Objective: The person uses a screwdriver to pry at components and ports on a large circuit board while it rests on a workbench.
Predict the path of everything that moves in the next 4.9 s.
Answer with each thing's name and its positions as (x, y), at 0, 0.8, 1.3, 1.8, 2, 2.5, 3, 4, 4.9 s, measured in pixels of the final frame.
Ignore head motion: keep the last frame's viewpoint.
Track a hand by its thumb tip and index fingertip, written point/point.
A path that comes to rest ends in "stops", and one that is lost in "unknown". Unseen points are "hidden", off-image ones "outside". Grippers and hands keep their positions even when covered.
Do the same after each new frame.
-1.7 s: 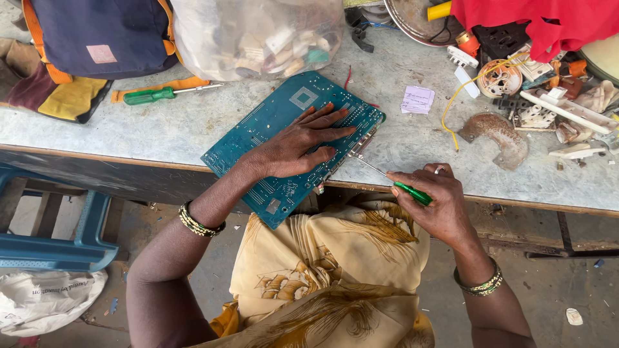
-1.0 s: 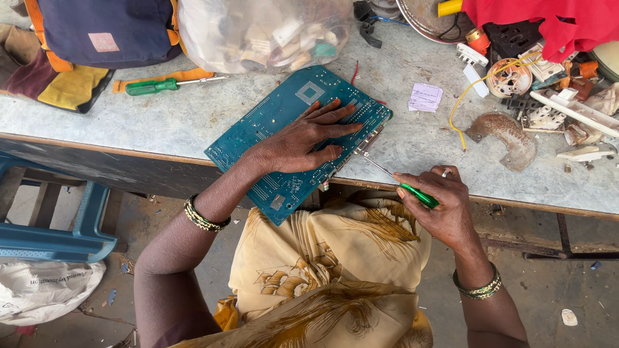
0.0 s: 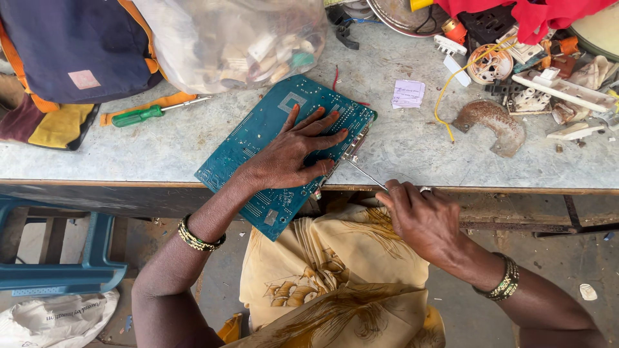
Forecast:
green-handled screwdriver: (384, 188) (386, 184) (389, 183) (392, 181) (387, 182) (393, 180) (394, 177) (395, 178) (368, 176)
right hand: (384, 196)/(393, 185) (393, 198)/(392, 179) (391, 187)/(384, 183) (396, 193)/(386, 177) (409, 205)/(387, 177) (398, 187)/(395, 167) (398, 189)/(400, 165) (396, 186)/(406, 174) (365, 174)/(367, 167)

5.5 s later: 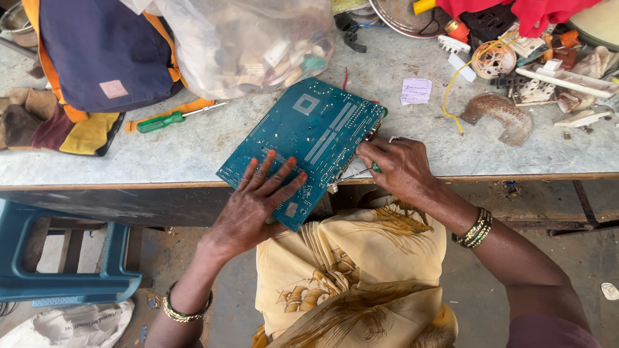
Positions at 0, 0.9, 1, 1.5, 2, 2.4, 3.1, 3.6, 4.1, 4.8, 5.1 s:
teal circuit board: (302, 152) (328, 144) (328, 145) (325, 145) (325, 146) (327, 142) (332, 145) (326, 150) (330, 149) (335, 149) (335, 150)
green-handled screwdriver: (370, 169) (433, 131) (433, 133) (430, 136) (429, 136) (434, 133) (438, 130) (427, 122) (431, 121) (439, 112) (438, 127)
left hand: (288, 232)/(307, 175) (382, 138)/(375, 92) (383, 126)/(379, 94) (377, 125)/(379, 96) (378, 126)/(378, 98) (378, 122)/(379, 95) (378, 125)/(379, 99) (375, 129)/(377, 100) stops
right hand: (369, 159)/(364, 154) (442, 145)/(439, 130) (442, 146)/(438, 131) (440, 147)/(434, 132) (439, 147)/(432, 132) (443, 141)/(434, 128) (437, 131)/(437, 129) (433, 132)/(444, 128) (437, 131)/(438, 123) (452, 121)/(447, 112) (446, 125)/(437, 130)

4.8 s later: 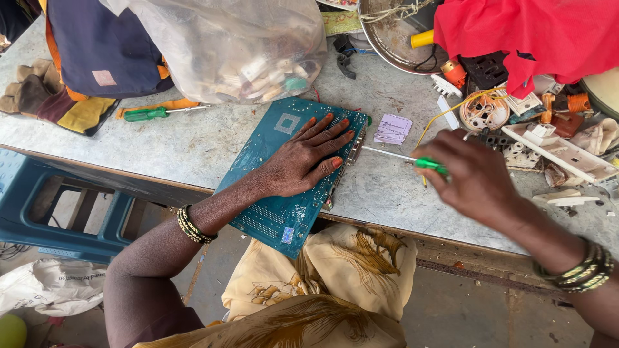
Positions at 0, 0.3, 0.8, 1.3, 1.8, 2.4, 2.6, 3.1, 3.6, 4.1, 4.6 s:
green-handled screwdriver: (408, 159) (408, 173) (401, 173) stops
right hand: (421, 171)/(416, 160) (415, 174)/(409, 175) (411, 173)/(402, 176) (410, 172)/(401, 177) (410, 171)/(400, 177) (410, 190)/(401, 179) (409, 184)/(400, 163) (403, 184)/(402, 173) stops

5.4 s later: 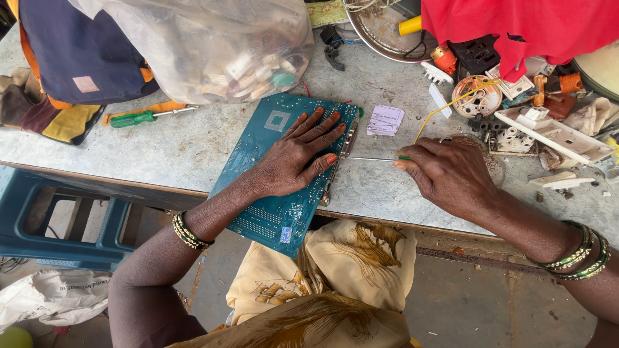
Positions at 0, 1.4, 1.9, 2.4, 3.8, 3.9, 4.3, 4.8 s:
teal circuit board: (285, 173) (283, 173) (283, 172) (287, 172) (271, 167) stops
green-handled screwdriver: (395, 159) (349, 178) (383, 180) (400, 112) (394, 165) (396, 173) (377, 190) (376, 191)
left hand: (334, 161)/(342, 125) (316, 140)/(339, 126) (323, 146)/(337, 117) (343, 176)/(338, 113) (311, 196)/(340, 143) (309, 193)/(339, 138) (307, 195)/(342, 148) (308, 197)/(341, 149)
right hand: (397, 171)/(403, 158) (360, 164)/(351, 157) (400, 169)/(390, 164) (409, 126)/(403, 106) (403, 176)/(391, 162) (404, 189)/(393, 172) (385, 204)/(377, 185) (381, 203)/(374, 183)

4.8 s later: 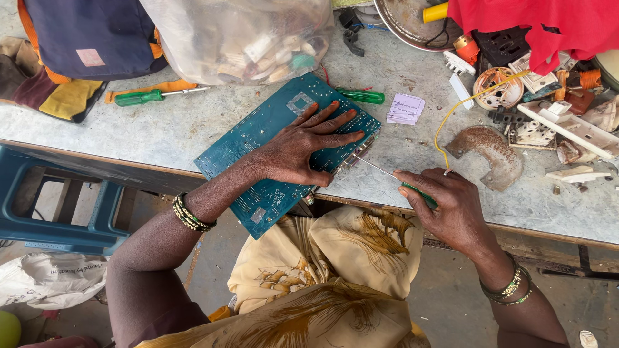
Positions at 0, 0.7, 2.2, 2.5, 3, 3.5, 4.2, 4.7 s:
left hand: (324, 185)/(363, 136) (327, 186)/(362, 137) (328, 184)/(360, 131) (329, 181)/(355, 116) (333, 182)/(360, 124) (330, 185)/(359, 124) (341, 178)/(354, 118) (337, 182)/(356, 122)
right hand: (403, 193)/(397, 172) (398, 189)/(413, 187) (394, 188)/(393, 171) (397, 182)/(388, 172) (400, 189)/(395, 172) (416, 199)/(393, 167) (405, 181)/(397, 161) (405, 185)/(393, 173)

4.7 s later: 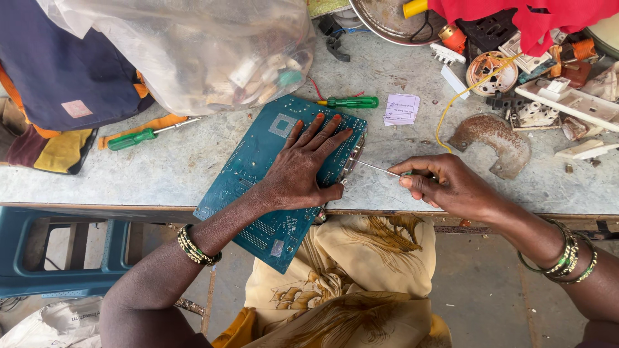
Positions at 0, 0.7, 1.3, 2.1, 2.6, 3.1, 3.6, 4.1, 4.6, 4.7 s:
left hand: (338, 192)/(348, 131) (336, 193)/(346, 130) (340, 189)/(346, 129) (337, 186)/(346, 126) (337, 189)/(336, 116) (338, 161)/(323, 101) (342, 162)/(330, 106) (341, 167)/(330, 110) stops
right hand: (406, 185)/(391, 175) (406, 194)/(387, 172) (398, 185)/(413, 173) (417, 184)/(393, 162) (398, 178)/(405, 167) (411, 177)/(401, 164) (399, 184)/(399, 165) (404, 181)/(396, 158) (401, 179)/(410, 163) (402, 176)/(405, 158)

